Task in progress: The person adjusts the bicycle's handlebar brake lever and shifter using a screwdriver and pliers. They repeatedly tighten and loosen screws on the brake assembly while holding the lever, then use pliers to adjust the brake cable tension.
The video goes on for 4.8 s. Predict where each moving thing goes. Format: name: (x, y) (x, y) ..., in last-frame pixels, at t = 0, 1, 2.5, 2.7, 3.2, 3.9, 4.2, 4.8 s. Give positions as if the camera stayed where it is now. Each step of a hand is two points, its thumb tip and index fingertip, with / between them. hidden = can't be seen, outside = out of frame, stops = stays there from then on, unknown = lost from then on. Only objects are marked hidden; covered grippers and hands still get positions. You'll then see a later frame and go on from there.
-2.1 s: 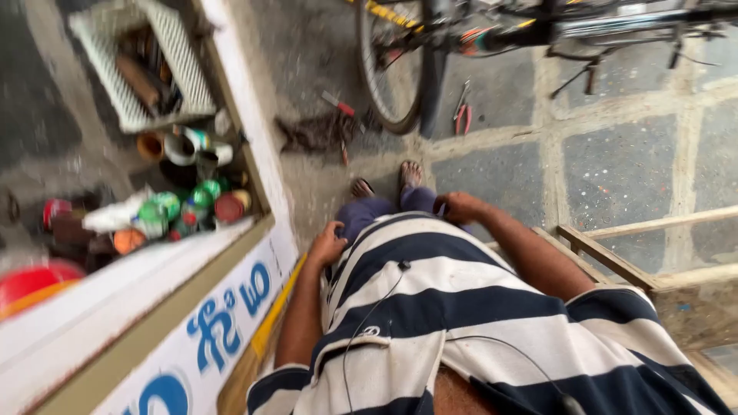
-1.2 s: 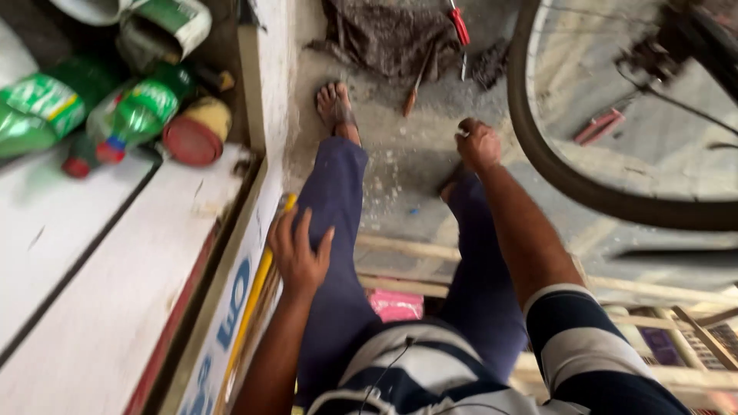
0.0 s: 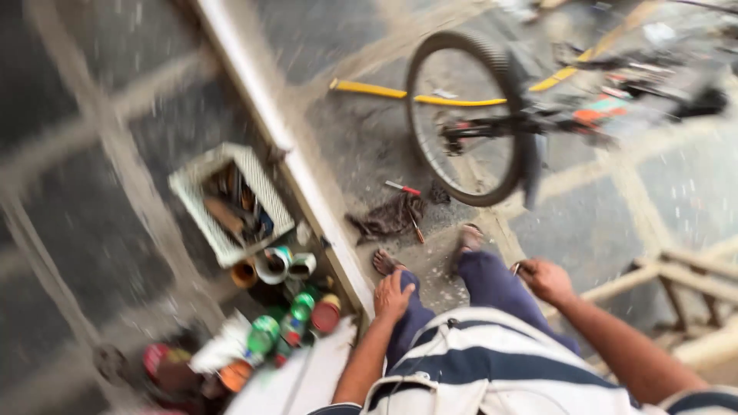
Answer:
metal hex key: (518, 269) (673, 178) hidden hidden hidden (680, 190) (719, 212) (698, 217)
black bicycle with orange and teal markings: (588, 115) (692, 137) outside outside outside (737, 148) (702, 149) (706, 141)
left hand: (414, 287)/(400, 271) (553, 126)/(562, 142) (623, 189)/(641, 169) (610, 188)/(626, 168) (604, 199)/(618, 176) (633, 167)/(619, 149) (662, 168)/(652, 113) (660, 129)/(647, 151)
right hand: (516, 271)/(517, 267) (683, 181)/(688, 177) (619, 197)/(626, 179) (652, 199)/(664, 175) (678, 173)/(673, 165) (650, 226)/(658, 206) (703, 226)/(707, 214) (692, 217)/(711, 208)

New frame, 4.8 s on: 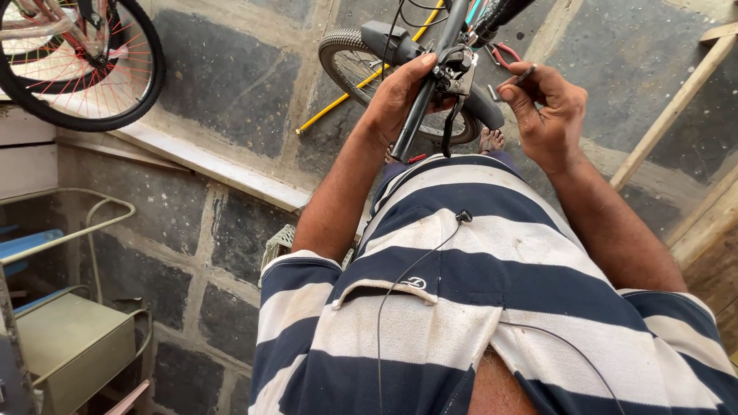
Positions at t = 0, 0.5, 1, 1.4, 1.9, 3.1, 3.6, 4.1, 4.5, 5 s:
red-handled screwdriver: hidden hidden hidden (420, 144) (420, 144) (420, 144) (420, 144) (420, 144) (420, 144) (456, 140)
dirty brown rag: hidden hidden hidden hidden (429, 170) (429, 170) (429, 170) (429, 170) (468, 197) (470, 194)
metal hex key: (507, 83) (501, 89) (514, 99) (549, 119) (586, 166) (537, 102) (477, 142) (446, 162) (431, 173) (431, 173)
black bicycle with orange and teal markings: (467, 29) (457, 26) (454, 32) (454, 41) stops
left hand: (427, 56)/(449, 64) (416, 52)/(439, 63) (381, 53)/(416, 58) (358, 61)/(412, 61) (431, 120)/(430, 121) (417, 199)/(407, 204) (417, 204)/(406, 207) (422, 203)/(416, 213) (427, 211)/(427, 217) (418, 216)/(426, 214)
right hand: (503, 86)/(511, 68) (495, 94)/(502, 68) (513, 94)/(515, 77) (549, 112)/(551, 98) (586, 163)/(594, 151) (534, 104)/(531, 94) (449, 162)/(445, 160) (434, 166)/(433, 167) (419, 159)/(410, 168) (420, 156)/(415, 150)

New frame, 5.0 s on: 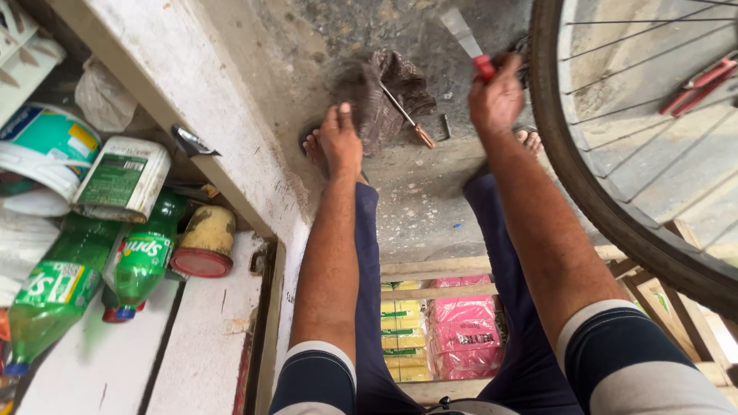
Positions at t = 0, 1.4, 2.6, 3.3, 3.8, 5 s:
red-handled screwdriver: (476, 58) (464, 231) (678, 370) (612, 364) (578, 388) (690, 397)
dirty brown rag: (383, 98) (457, 164) (672, 323) (566, 177) (552, 205) (587, 248)
black bicycle with orange and teal markings: (680, 92) (680, 92) (680, 92) (680, 92) (680, 92) outside
left hand: (342, 105)/(348, 109) (487, 403)/(499, 398) outside outside outside outside
right hand: (480, 73)/(499, 56) outside outside outside outside outside

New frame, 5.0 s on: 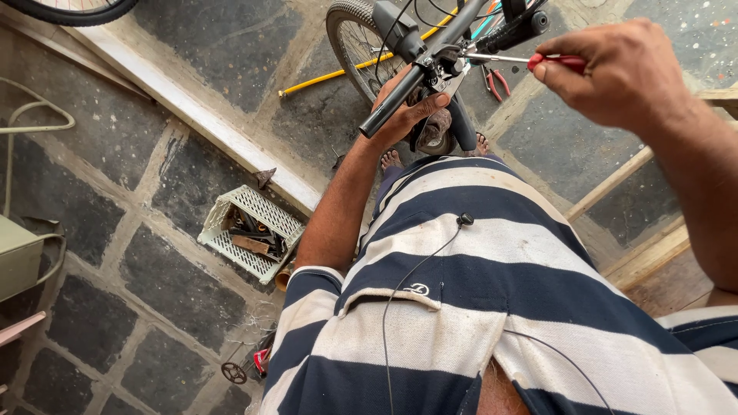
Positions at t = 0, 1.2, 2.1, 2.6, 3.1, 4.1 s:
red-handled screwdriver: (534, 61) (521, 52) (506, 44) (510, 46) (514, 47) (493, 39)
dirty brown rag: (432, 124) (431, 117) hidden hidden hidden (333, 26)
black bicycle with orange and teal markings: (467, 29) (463, 23) outside outside (499, 1) (459, 30)
left hand: (445, 103)/(435, 78) (443, 90)/(433, 81) (457, 34)/(434, 21) (455, 39)/(444, 34) (453, 33)/(438, 18) (436, 38)/(430, 10)
right hand: (543, 65)/(549, 54) (537, 60)/(540, 36) (525, 62)/(521, 59) (535, 47)/(519, 51) (528, 78)/(534, 71) (502, 38)/(500, 21)

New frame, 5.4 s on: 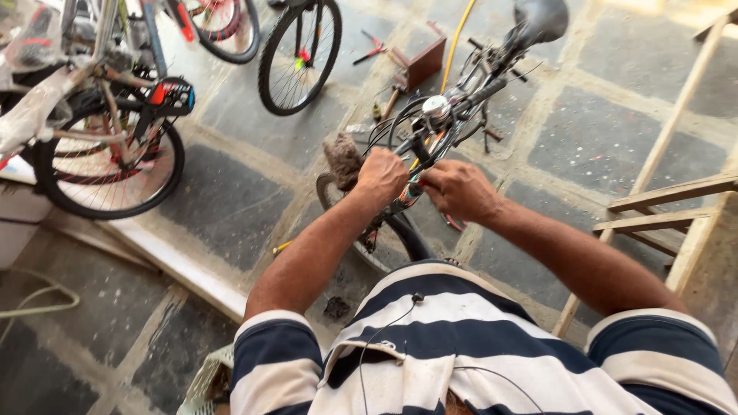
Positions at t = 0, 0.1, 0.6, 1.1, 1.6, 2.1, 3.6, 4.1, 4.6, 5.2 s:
red-handled screwdriver: (420, 182) (420, 182) (428, 170) (437, 171) (464, 163) (399, 163) (417, 160) (398, 158) (408, 162) (403, 164)
dirty brown rag: (344, 159) (341, 158) (344, 150) (356, 146) (336, 151) (317, 155) (323, 146) hidden hidden (320, 157)
black bicycle with orange and teal markings: (444, 133) (446, 129) (454, 125) (466, 127) (429, 133) (392, 169) (405, 163) (403, 167) stops
left hand: (396, 179)/(384, 182) (394, 180)/(386, 183) (387, 167)/(389, 170) (393, 180)/(406, 169) (375, 177)/(374, 169) (372, 174)/(373, 159) (363, 169)/(377, 161) stops
right hand: (424, 186)/(423, 182) (424, 187)/(422, 181) (432, 172)/(431, 169) (442, 175)/(444, 173) (462, 176)/(465, 155) (372, 182)/(383, 160) (419, 164)/(423, 156) (404, 153)/(399, 152) (423, 163)/(433, 165) (411, 162)/(410, 156)

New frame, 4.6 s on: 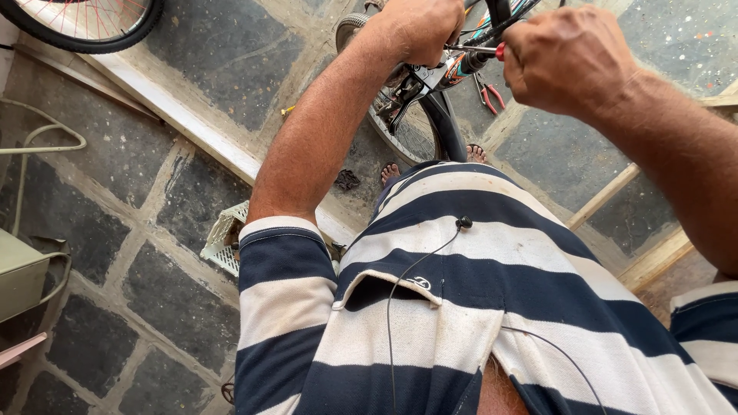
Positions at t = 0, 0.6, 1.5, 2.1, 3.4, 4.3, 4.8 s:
red-handled screwdriver: (499, 52) (491, 53) (503, 48) (483, 46) (643, 330) (613, 325) hidden
dirty brown rag: hidden (369, 21) (370, 18) (377, 31) (394, 165) (396, 180) (484, 150)
black bicycle with orange and teal markings: (470, 52) (466, 58) (473, 54) (522, 0) (565, 19) stops
small black shifter cover: hidden hidden hidden (461, 66) (630, 307) (603, 290) hidden
left hand: (426, 48)/(445, 41) (428, 48)/(440, 43) (434, 60)/(452, 45) (448, 68)/(462, 35) (391, 140)/(389, 138) (392, 146)/(385, 146) (463, 112)/(465, 114)
right hand: (523, 58)/(534, 62) (504, 53)/(503, 42) (472, 57)/(482, 53) (457, 53)/(456, 58) (640, 312)/(640, 315) (613, 311)/(603, 317) (663, 298)/(641, 275)

